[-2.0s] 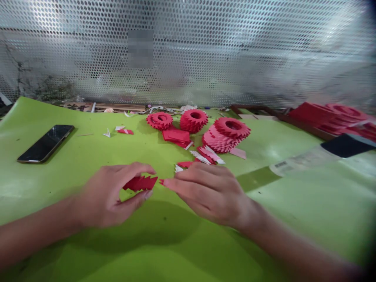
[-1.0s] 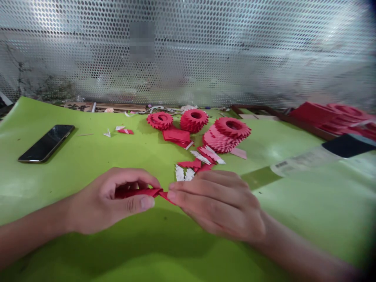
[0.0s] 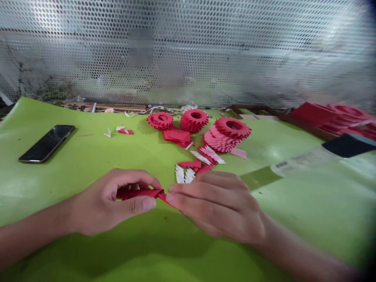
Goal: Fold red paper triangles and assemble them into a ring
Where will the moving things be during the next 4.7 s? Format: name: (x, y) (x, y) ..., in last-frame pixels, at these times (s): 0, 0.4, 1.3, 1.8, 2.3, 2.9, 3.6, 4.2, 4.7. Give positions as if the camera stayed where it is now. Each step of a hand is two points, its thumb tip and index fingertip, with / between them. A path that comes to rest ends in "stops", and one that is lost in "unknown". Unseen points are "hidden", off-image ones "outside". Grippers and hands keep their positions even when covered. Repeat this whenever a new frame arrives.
red folded-paper chain: (139, 193) (141, 198) (138, 191) (124, 180) (127, 184) (131, 188) (136, 198) stops
short red folded-paper segment: (167, 199) (180, 199) (170, 193) hidden hidden hidden hidden hidden hidden
short red folded-paper segment: (189, 164) (189, 164) (189, 164) (189, 163) (176, 160) (174, 163) (197, 166) (173, 199) (186, 204)
white folded-paper segment: (180, 174) (180, 174) (180, 174) (180, 174) (178, 181) (178, 184) (179, 179) stops
white folded-paper segment: (189, 175) (189, 175) (189, 175) (189, 175) (191, 185) (192, 186) (189, 180) stops
left hand: (157, 200)/(158, 194) (160, 205)/(162, 200) (151, 195)/(160, 182) (144, 188)/(155, 178) (150, 192)/(158, 181) (154, 196)/(167, 182) (157, 202)/(165, 197) (156, 200)/(161, 197) (156, 199)/(163, 196)
right hand: (172, 200)/(168, 200) (173, 202)/(164, 201) (155, 195)/(162, 201) (188, 165)/(187, 161) (173, 162)/(174, 156) (167, 163)/(164, 157) (185, 163)/(178, 163) (179, 200)/(169, 204) (175, 199)/(173, 206)

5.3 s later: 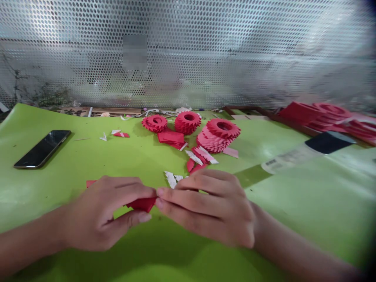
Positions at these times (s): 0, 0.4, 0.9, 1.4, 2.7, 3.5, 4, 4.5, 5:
red folded-paper chain: (135, 203) (131, 190) (133, 189) (158, 174) (184, 206) (182, 210) (179, 206) (155, 191) (154, 181)
left hand: (148, 205)/(153, 205) (145, 196)/(152, 187) (149, 197)/(152, 174) (132, 169)/(135, 161) (143, 182)/(137, 188) (153, 189)/(145, 199) (152, 188)/(146, 200) (149, 191)/(136, 206) (148, 184)/(137, 201)
right hand: (160, 203)/(160, 207) (156, 199)/(159, 193) (152, 194)/(159, 200) (177, 181)/(175, 180) (153, 183)/(163, 196) (151, 187)/(161, 199) (153, 179)/(159, 195) (154, 195)/(168, 206) (156, 180)/(166, 192)

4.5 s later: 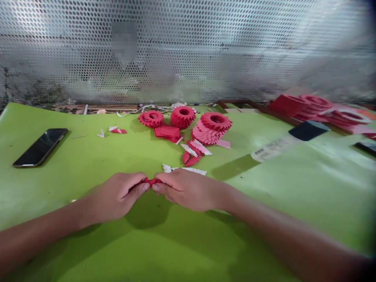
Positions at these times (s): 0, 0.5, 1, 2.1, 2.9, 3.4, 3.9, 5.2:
red folded-paper chain: (154, 182) (153, 173) (154, 170) (154, 172) (151, 167) (150, 168) (150, 164) (144, 174)
left hand: (148, 182)/(137, 197) (147, 176)/(137, 192) (149, 176)/(142, 188) (149, 178)/(141, 191) (149, 177)/(141, 192) (147, 173)/(140, 187) (145, 168)/(146, 168) (145, 178)/(151, 171)
right hand: (153, 185)/(166, 195) (154, 172)/(164, 183) (153, 173)/(163, 182) (152, 179)/(166, 186) (152, 165)/(163, 178) (152, 165)/(159, 178) (154, 173)/(167, 182) (148, 177)/(149, 178)

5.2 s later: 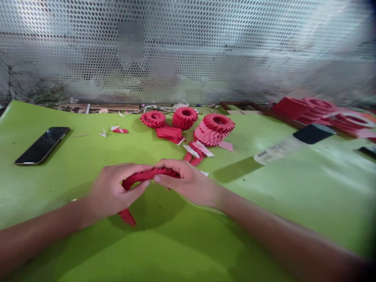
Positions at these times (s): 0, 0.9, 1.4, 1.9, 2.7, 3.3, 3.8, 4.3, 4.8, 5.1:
red folded-paper chain: (146, 175) (146, 188) (170, 216) (170, 217) (160, 178) (144, 167) (141, 180) (141, 182) stops
white folded-paper segment: hidden (172, 178) (172, 178) (172, 178) (158, 158) stops
white folded-paper segment: hidden (189, 183) (189, 183) (189, 183) (167, 173) (173, 176) stops
left hand: (147, 178)/(153, 172) (133, 200)/(156, 182) (146, 174)/(149, 175) (145, 202)/(148, 188) (138, 158)/(136, 149) (111, 137)/(131, 151) (112, 144)/(120, 178) (122, 151)/(123, 183) (132, 161)/(125, 188) (135, 165)/(122, 191)
right hand: (150, 177)/(151, 179) (159, 168)/(163, 173) (160, 168)/(160, 161) unknown

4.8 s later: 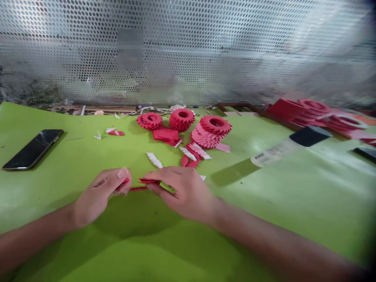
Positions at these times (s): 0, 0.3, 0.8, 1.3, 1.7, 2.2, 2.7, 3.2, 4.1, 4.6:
red folded-paper chain: (136, 187) (136, 188) (125, 194) (140, 182) (143, 189) (143, 195) (143, 196) (143, 195) (142, 195) (143, 192)
left hand: (125, 166)/(118, 194) (128, 170)/(115, 197) (111, 179)/(123, 199) (123, 172)/(130, 168) (128, 179)/(139, 200) (133, 200)/(142, 206) (137, 201)/(138, 211) stops
right hand: (150, 182)/(142, 179) (148, 183)/(140, 180) (144, 203)/(140, 200) (152, 182)/(149, 181) (150, 189)/(149, 191) (148, 200)/(150, 198) (148, 198)/(149, 200) (147, 197)/(149, 199) (147, 196)/(148, 198) (149, 195)/(147, 197)

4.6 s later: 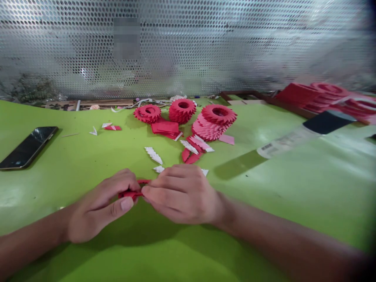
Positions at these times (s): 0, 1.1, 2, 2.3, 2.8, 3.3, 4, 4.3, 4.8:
red folded-paper chain: (140, 190) (138, 188) (137, 181) (140, 183) (138, 177) (134, 185) (142, 175) (143, 184) (144, 186)
left hand: (134, 197)/(136, 206) (134, 194)/(133, 206) (132, 172)/(137, 164) (132, 173)/(138, 165) (134, 172)/(140, 162) (142, 218)/(145, 155) (137, 171)/(136, 152) (136, 176)/(140, 166) (136, 179)/(137, 175)
right hand: (146, 192)/(145, 194) (144, 192)/(142, 190) (143, 175)/(146, 163) (150, 171)/(145, 167) (144, 171)/(146, 158) (142, 167)/(146, 167) (145, 162)/(148, 162) (147, 174)/(146, 167) (148, 172)/(147, 174)

